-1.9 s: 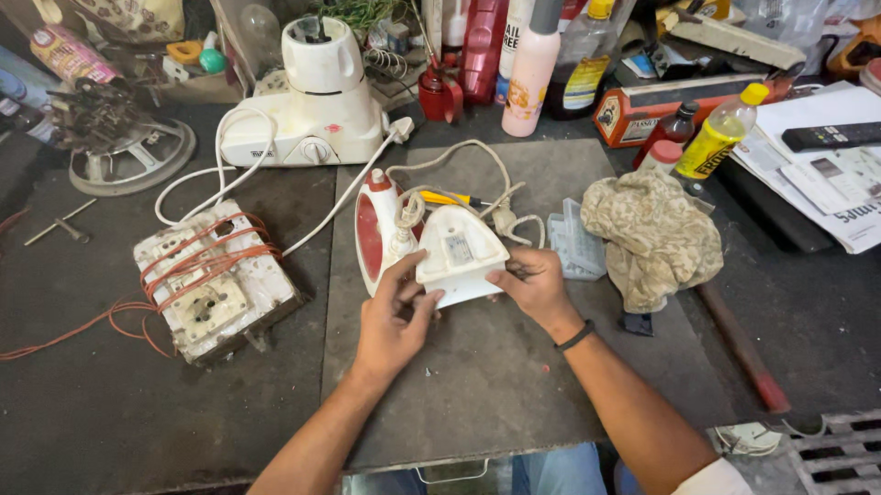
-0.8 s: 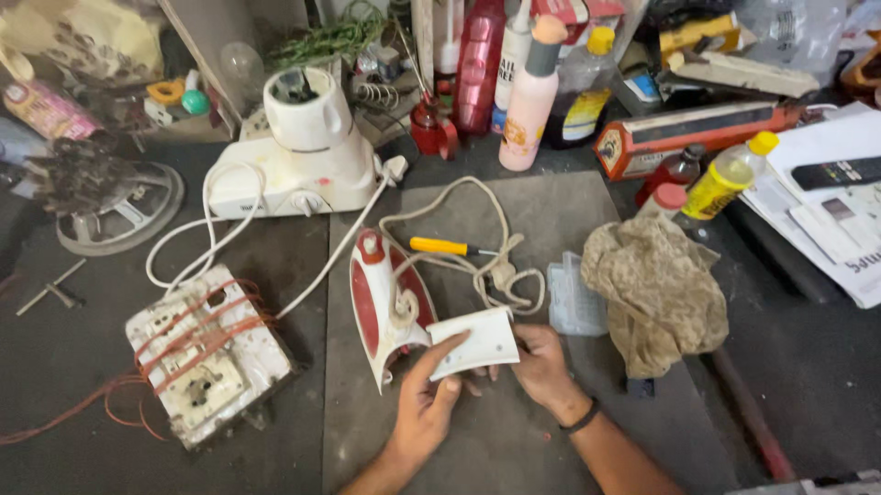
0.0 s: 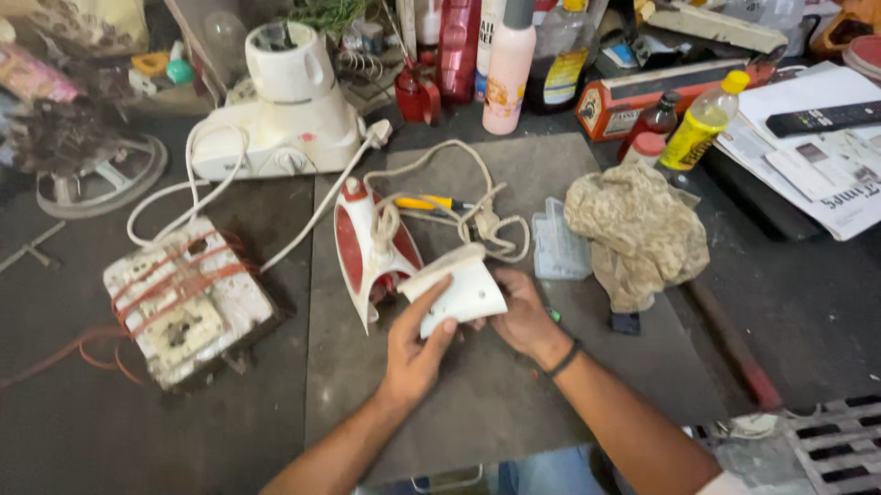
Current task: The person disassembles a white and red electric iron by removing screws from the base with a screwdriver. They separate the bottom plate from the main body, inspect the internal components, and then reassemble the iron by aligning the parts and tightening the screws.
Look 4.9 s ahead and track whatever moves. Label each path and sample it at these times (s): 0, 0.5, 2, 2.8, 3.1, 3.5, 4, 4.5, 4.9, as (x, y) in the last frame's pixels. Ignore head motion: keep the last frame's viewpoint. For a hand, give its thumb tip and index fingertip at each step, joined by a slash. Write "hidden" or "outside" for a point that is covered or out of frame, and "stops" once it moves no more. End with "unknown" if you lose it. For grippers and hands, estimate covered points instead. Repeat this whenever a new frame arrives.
white plastic iron heel cover: (456, 290) (460, 316) (449, 293) (459, 291) (456, 295) (457, 287) (461, 313) (465, 325) (466, 324)
left hand: (453, 323)/(448, 283) (454, 348)/(447, 302) (446, 326)/(440, 282) (456, 320)/(454, 275) (456, 323)/(457, 282) (454, 319)/(458, 276) (402, 296)/(430, 353) (415, 296)/(437, 339) (398, 291)/(431, 353)
right hand: (482, 293)/(471, 288) (484, 317)/(475, 316) (477, 294)/(467, 300) (483, 293)/(477, 296) (480, 292)/(471, 297) (486, 288)/(475, 294) (502, 287)/(493, 260) (477, 300)/(469, 289) (478, 296)/(469, 286)

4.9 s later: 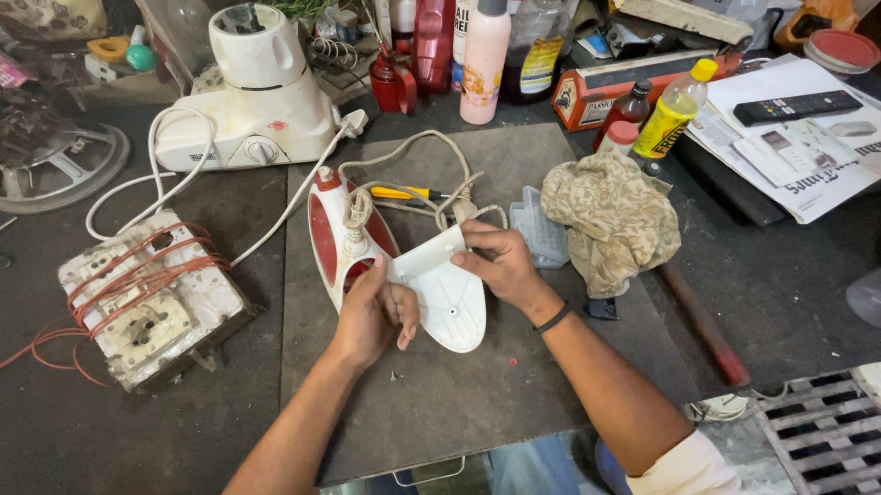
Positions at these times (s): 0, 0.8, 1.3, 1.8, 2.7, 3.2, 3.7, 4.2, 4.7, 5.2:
white plastic iron heel cover: (442, 289) (439, 286) (444, 281) (434, 270) (420, 284) (410, 283) (407, 337) (399, 344) (387, 323) (384, 302)
left hand: (374, 254)/(407, 317) (407, 279)/(411, 263) (407, 291)/(392, 247) (339, 292)/(401, 316) (390, 329)/(407, 290) (389, 322)/(396, 266) (252, 267)/(277, 266) (363, 276)/(340, 221) (349, 243)/(353, 229) (349, 250)/(355, 230)
right hand: (454, 261)/(445, 252) (464, 256)/(453, 251) (466, 250)/(460, 242) (467, 272)/(484, 268) (463, 311)/(474, 325) (468, 308)/(448, 264) (445, 335)/(440, 328) (435, 352)/(428, 342) (426, 329)/(417, 320) (416, 306)/(415, 289)

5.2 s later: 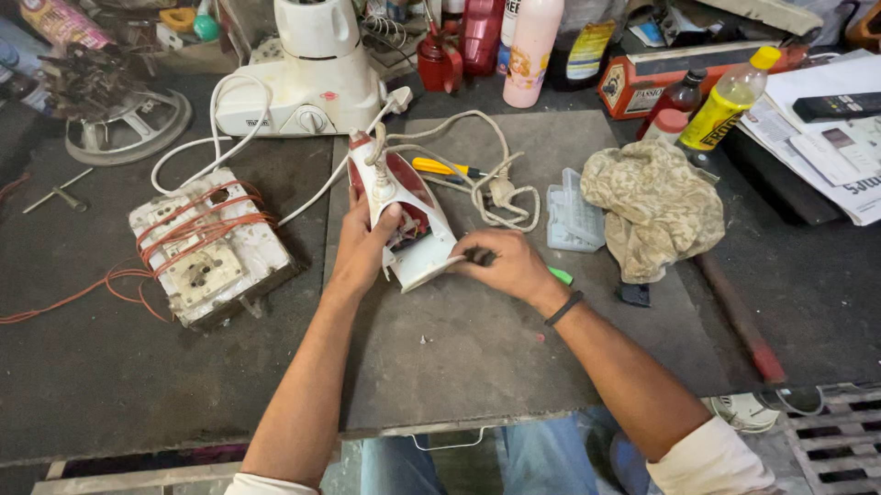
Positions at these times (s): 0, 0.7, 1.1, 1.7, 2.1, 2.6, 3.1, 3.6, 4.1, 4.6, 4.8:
white plastic iron heel cover: (424, 264) (423, 258) (416, 258) (419, 253) (418, 249) (409, 255) (412, 254) (415, 248) (417, 249) (416, 244) (416, 241)
white and red electric iron: (394, 199) (392, 194) (395, 193) (398, 190) (396, 189) (402, 190) (407, 190) (407, 187) stops
left hand: (397, 210)/(402, 194) (397, 215)/(405, 194) (375, 223)/(402, 194) (386, 237)/(401, 186) (415, 244)/(402, 190) (395, 254)/(394, 188) (397, 251)/(399, 195) (392, 247)/(397, 194) (412, 237)/(399, 193) (412, 226)/(400, 197) (407, 222)/(402, 198)
right hand: (454, 270)/(455, 254) (447, 257)/(464, 239) (439, 262)/(467, 247) (447, 248)/(444, 261) (454, 239)/(443, 256) (451, 259)/(442, 264) (450, 258)/(441, 266) (453, 248)/(444, 264) (456, 246)/(447, 259) (455, 242)/(449, 253) (451, 248)/(446, 248)

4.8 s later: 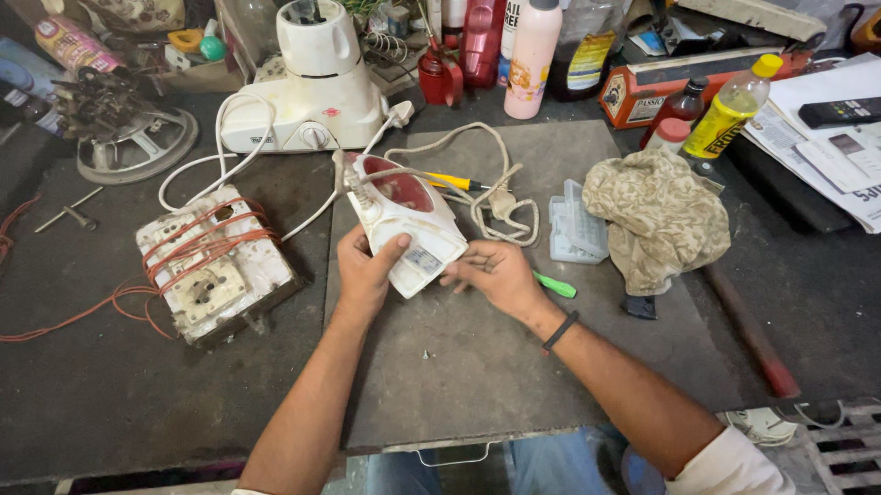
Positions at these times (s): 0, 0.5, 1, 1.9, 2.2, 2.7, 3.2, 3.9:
white plastic iron heel cover: (417, 258) (413, 265) (412, 267) (327, 239) (342, 232) (354, 240) (372, 269) (367, 284)
white and red electric iron: (399, 205) (402, 211) (398, 211) (379, 213) (396, 217) (406, 222) (413, 227) (415, 228)
left hand: (407, 240)/(403, 215) (406, 253)/(399, 222) (407, 251)/(399, 220) (296, 230)/(322, 198) (313, 216)/(343, 190) (329, 212)/(359, 198) (333, 227)/(373, 228) (359, 274)/(376, 253)
right hand: (453, 265)/(448, 264) (449, 267)/(448, 222) (445, 271)/(447, 223) (430, 302)/(444, 218) (423, 285)/(448, 191) (428, 275)/(417, 197) (437, 287)/(407, 225) (430, 266)/(415, 267)

